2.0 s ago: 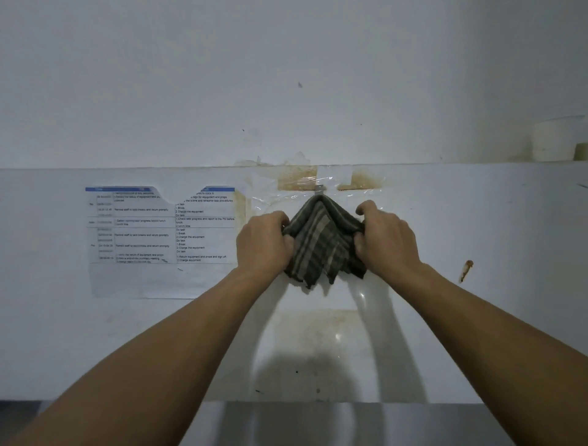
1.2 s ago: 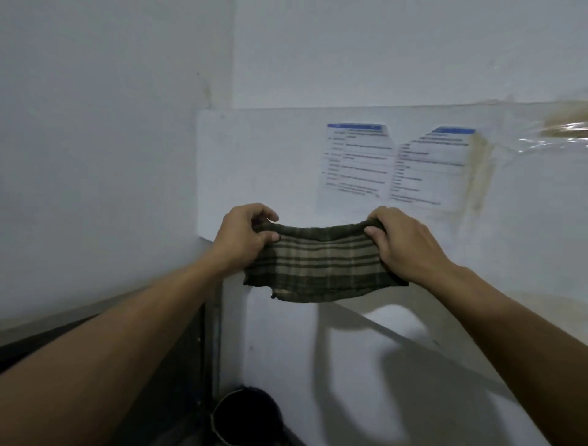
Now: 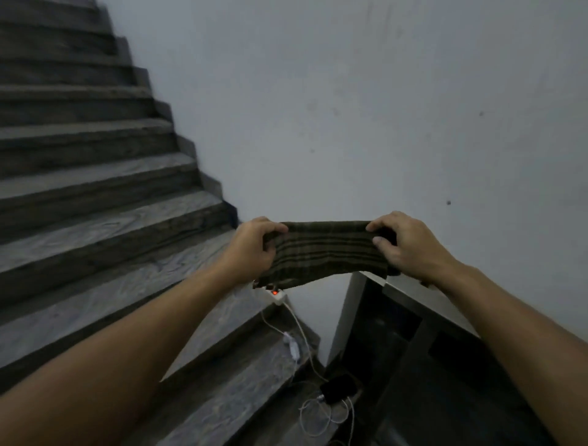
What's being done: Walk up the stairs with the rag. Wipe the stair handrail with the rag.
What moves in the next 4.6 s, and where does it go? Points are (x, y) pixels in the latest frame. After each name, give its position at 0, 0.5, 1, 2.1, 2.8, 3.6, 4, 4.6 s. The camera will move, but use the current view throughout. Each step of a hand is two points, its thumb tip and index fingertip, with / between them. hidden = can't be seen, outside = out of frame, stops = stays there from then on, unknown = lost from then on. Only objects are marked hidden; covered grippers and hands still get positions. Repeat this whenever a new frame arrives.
green plaid rag: (326, 249) (159, 195) (20, 89) outside outside outside outside outside
left hand: (269, 246)/(285, 231) (73, 194)/(101, 185) outside outside outside outside outside outside
right hand: (377, 239)/(368, 230) (213, 175)/(190, 170) (73, 70)/(59, 64) outside outside outside outside outside

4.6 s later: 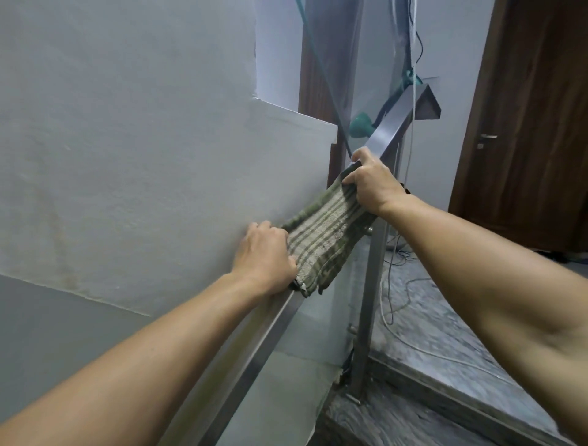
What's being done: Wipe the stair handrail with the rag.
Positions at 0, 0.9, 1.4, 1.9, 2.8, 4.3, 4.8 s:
green plaid rag: (325, 232) (306, 251) (218, 393) outside hidden hidden hidden
left hand: (295, 254)/(282, 257) (309, 284)/(280, 245) outside/(155, 393) outside unknown
right hand: (353, 184)/(348, 177) (338, 240)/(314, 204) (260, 366)/(236, 313) outside unknown

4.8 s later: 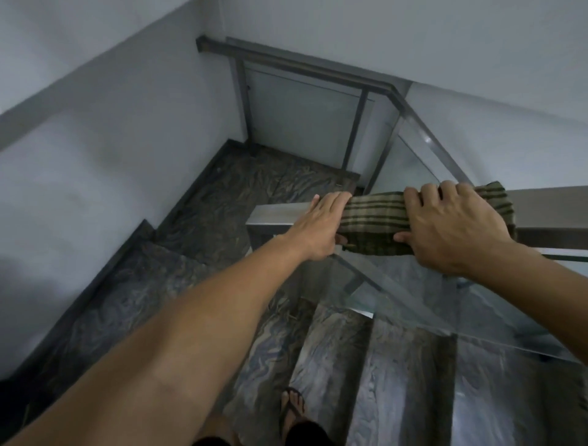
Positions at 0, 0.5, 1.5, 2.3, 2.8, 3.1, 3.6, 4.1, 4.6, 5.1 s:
green plaid rag: (390, 222) (315, 222) (272, 203) (260, 215) (256, 217) (260, 230) (259, 245) (267, 225) (275, 227) (294, 232)
left hand: (340, 238)/(351, 192) (289, 234)/(293, 195) (246, 219)/(268, 189) (247, 225)/(276, 218) (236, 210)/(257, 218) (268, 223)/(271, 225) (256, 231)/(268, 241) (273, 220)/(284, 232) (283, 226)/(299, 235) (302, 229)/(312, 245)
right hand: (393, 229)/(417, 195) (308, 226)/(330, 194) (266, 205)/(308, 189) (251, 203)/(274, 207) (255, 223)/(251, 230) (257, 230)/(250, 243) (255, 249)/(255, 265) (259, 218)/(264, 240) (266, 217)/(265, 236) (285, 220)/(283, 240)

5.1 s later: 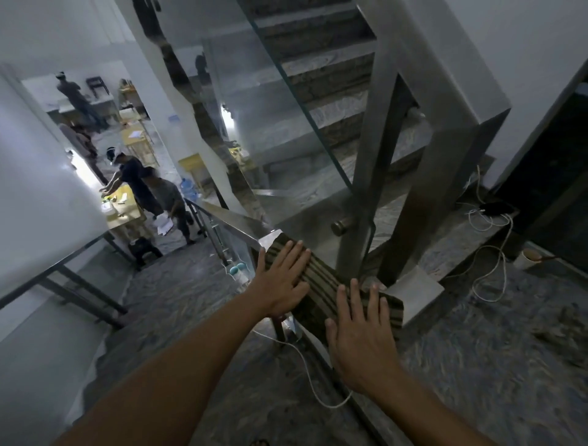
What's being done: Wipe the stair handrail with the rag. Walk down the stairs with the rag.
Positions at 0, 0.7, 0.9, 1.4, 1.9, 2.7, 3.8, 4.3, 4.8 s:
green plaid rag: (323, 288) (287, 260) (280, 261) (314, 314) (396, 409) outside outside outside outside
left hand: (309, 277)/(309, 246) (271, 255)/(274, 227) (263, 262)/(264, 233) (296, 303)/(305, 285) (379, 408)/(383, 396) outside outside outside outside
right hand: (331, 311)/(347, 297) (283, 290)/(304, 267) (281, 296)/(293, 260) (333, 374)/(328, 329) outside/(428, 420) outside outside outside outside

